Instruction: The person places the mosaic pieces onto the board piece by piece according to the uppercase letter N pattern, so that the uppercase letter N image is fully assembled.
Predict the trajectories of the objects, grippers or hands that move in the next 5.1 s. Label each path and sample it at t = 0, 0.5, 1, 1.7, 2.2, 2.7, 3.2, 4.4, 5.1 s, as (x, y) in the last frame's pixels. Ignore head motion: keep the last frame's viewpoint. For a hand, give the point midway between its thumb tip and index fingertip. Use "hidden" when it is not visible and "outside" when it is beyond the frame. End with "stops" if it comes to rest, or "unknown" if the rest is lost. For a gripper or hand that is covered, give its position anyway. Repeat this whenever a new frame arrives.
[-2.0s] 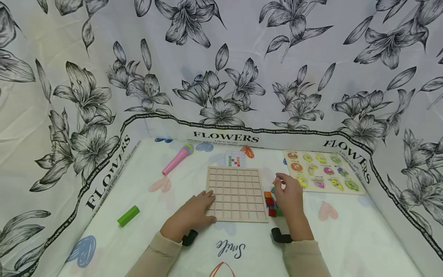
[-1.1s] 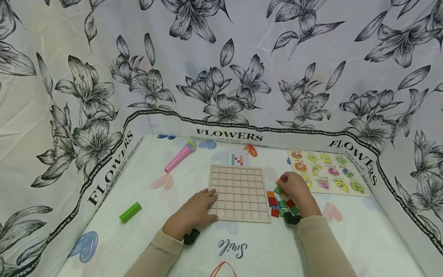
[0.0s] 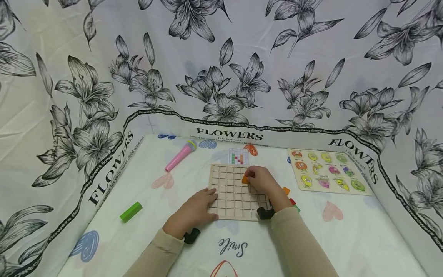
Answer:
orange square tile: (286, 190) (286, 190) (286, 190) (286, 190) (285, 189) (273, 181) (245, 187) stops
right hand: (241, 179) (240, 181) (243, 178) (283, 189) (282, 190) (270, 183) (242, 185) (250, 183) (267, 192)

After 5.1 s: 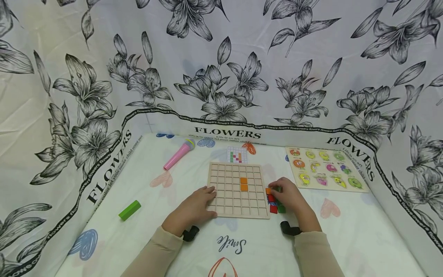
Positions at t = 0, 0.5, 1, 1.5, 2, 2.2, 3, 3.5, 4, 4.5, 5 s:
orange square tile: (269, 191) (269, 190) (262, 186) (245, 190) (245, 194) stops
red square tile: (289, 200) (289, 200) (289, 200) (289, 200) (289, 200) (289, 200) (289, 200) (289, 200) (289, 198) (287, 197) (263, 194)
right hand: (265, 190) (264, 192) (258, 186) (240, 190) (241, 192) (241, 193) (240, 194) (280, 185) (285, 202) (284, 200) (262, 193)

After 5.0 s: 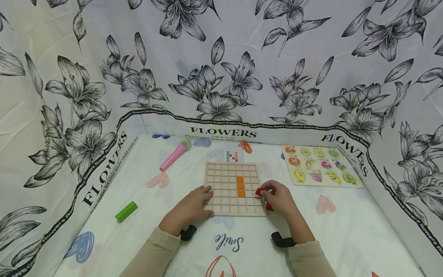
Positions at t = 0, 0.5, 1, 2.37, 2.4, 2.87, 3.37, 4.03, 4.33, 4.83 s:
red square tile: (259, 192) (242, 198) stops
red square tile: hidden hidden hidden (268, 196) (268, 196) (271, 189) (234, 189) (233, 193) stops
right hand: (258, 191) (239, 197) (238, 200) (263, 198) (263, 198) (263, 193) (230, 189) (227, 192) (226, 193) (246, 182)

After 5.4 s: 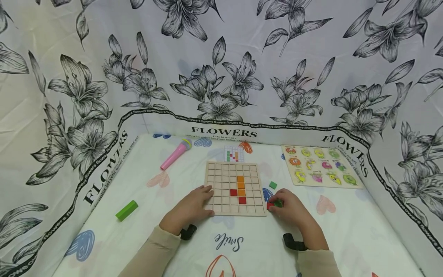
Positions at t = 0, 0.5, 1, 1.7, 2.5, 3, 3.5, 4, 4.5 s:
red square tile: (270, 206) (271, 204) (266, 195) (225, 181) (225, 185) stops
green square tile: (273, 185) (273, 185) (273, 185) (273, 185) (273, 185) (273, 185) (273, 185) (271, 185) (261, 179)
right hand: (265, 207) (265, 207) (260, 197) (221, 180) (220, 186) (247, 178) (273, 185) (268, 185) (258, 179)

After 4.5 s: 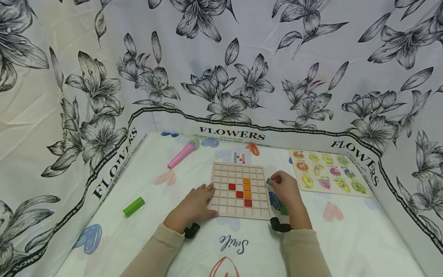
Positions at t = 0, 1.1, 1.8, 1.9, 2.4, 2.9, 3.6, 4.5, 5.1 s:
green square tile: (269, 182) (223, 179) stops
green square tile: (284, 203) (284, 203) (284, 203) (284, 203) (284, 203) (283, 202) (283, 190) (223, 183) (223, 186)
right hand: (265, 182) (219, 180) (227, 177) (236, 177) (281, 196) (280, 203) (276, 192) (219, 182) (219, 186)

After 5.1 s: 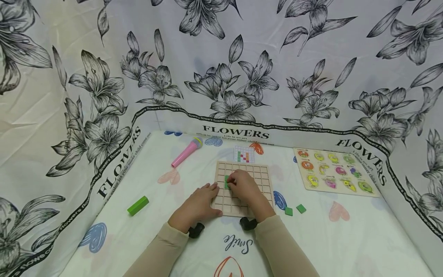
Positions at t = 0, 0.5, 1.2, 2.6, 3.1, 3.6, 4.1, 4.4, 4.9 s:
green square tile: (301, 209) (301, 209) (301, 208) (229, 189) (227, 192) stops
right hand: (223, 185) (248, 178) (297, 209) (225, 187) (223, 191) (222, 193) (255, 183) (282, 202) (286, 211)

